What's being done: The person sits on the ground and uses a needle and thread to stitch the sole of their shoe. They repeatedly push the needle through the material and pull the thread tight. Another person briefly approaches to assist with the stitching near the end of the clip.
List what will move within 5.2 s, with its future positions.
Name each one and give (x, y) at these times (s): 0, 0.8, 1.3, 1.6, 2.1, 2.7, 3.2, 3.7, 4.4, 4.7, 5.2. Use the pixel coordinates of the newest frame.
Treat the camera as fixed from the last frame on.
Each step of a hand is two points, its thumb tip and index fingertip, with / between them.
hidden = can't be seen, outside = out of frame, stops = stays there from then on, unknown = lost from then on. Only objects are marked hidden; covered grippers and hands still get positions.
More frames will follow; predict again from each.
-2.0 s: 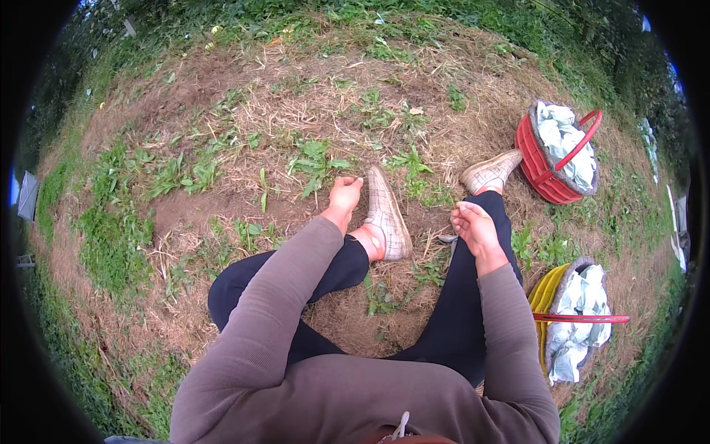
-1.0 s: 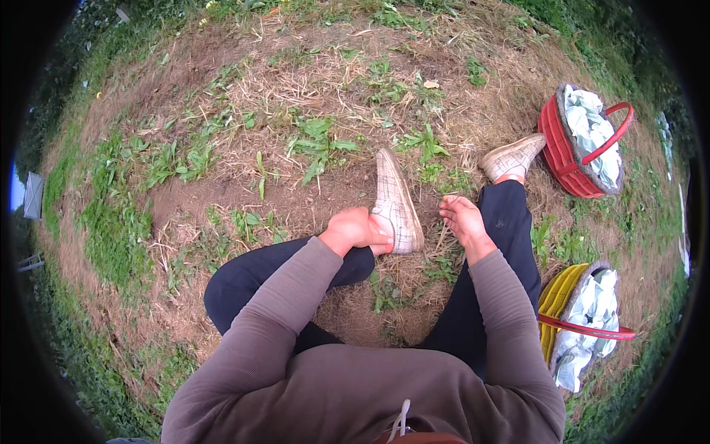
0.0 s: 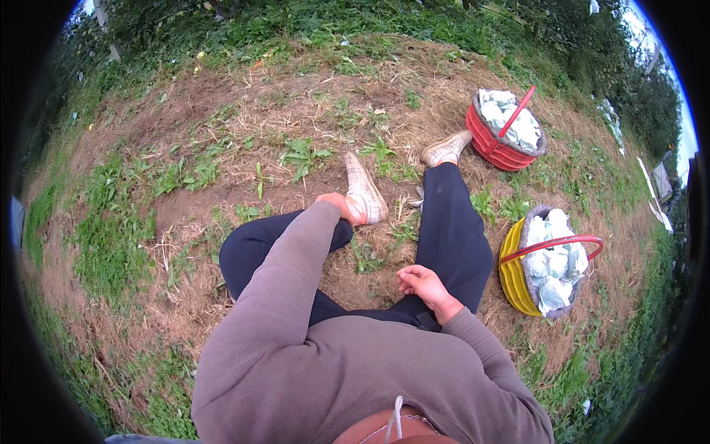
small thin needle: (397, 276) (367, 168) (361, 170) stops
left hand: (352, 226)/(342, 210) (338, 151)/(344, 167) (351, 154)/(351, 168) (349, 156)/(350, 169) (353, 159)/(349, 169) stops
right hand: (402, 273)/(398, 274) (372, 165)/(368, 167) (363, 171)/(361, 170) stops

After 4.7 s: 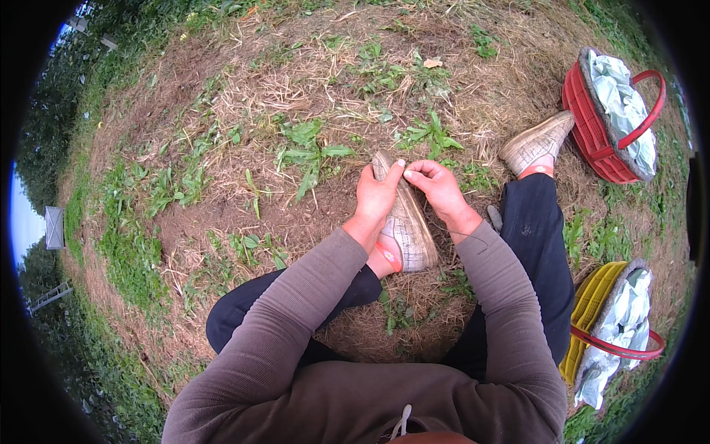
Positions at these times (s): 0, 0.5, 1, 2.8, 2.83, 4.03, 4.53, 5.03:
left hand: (398, 162)/(389, 164) (397, 162)/(388, 164) (395, 162)/(386, 164) (402, 162)/(386, 161) (402, 163)/(387, 161) (419, 170)/(393, 165) (415, 169)/(390, 165) (407, 165)/(388, 161)
right hand: (406, 173)/(404, 170) (407, 173)/(404, 170) (405, 172)/(402, 170) (535, 207)/(555, 212) (534, 207)/(555, 212) (541, 204)/(564, 210) (539, 205)/(560, 210) (536, 205)/(556, 211)

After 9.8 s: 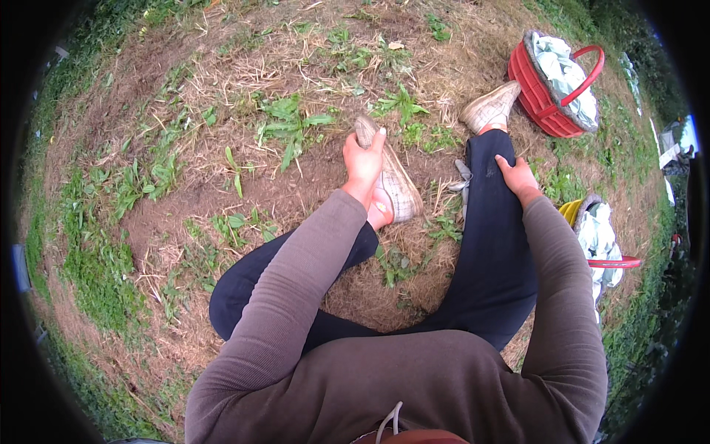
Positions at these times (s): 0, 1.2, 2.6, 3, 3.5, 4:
left hand: (382, 131)/(365, 134) (381, 131)/(364, 134) (372, 130)/(359, 136) (364, 130)/(357, 136) (366, 131)/(358, 137) (370, 128)/(359, 136)
right hand: (498, 156)/(517, 161) (498, 156)/(516, 160) (405, 143)/(397, 136) (393, 139)/(384, 131) (384, 140)/(379, 136) (384, 140)/(382, 138)

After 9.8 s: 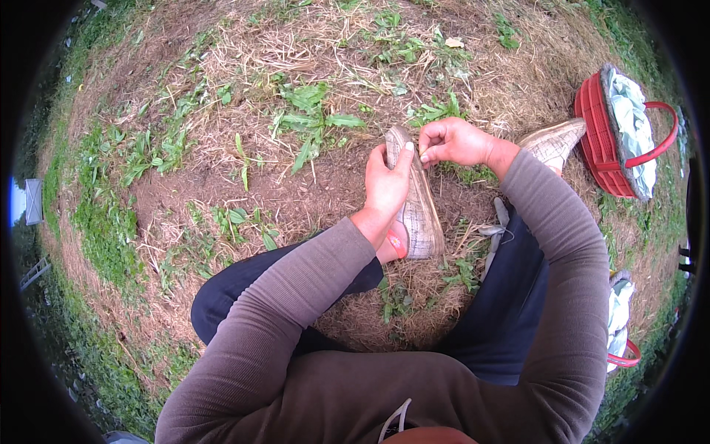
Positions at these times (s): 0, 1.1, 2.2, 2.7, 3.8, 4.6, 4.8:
small thin needle: (422, 158) (424, 160) (481, 336) hidden hidden hidden hidden
right hand: (423, 159)/(424, 156) (427, 163)/(425, 156) (489, 335)/(490, 329) (448, 354)/(447, 346) (364, 245)/(363, 231) (361, 256)/(364, 223) (369, 280)/(377, 238)

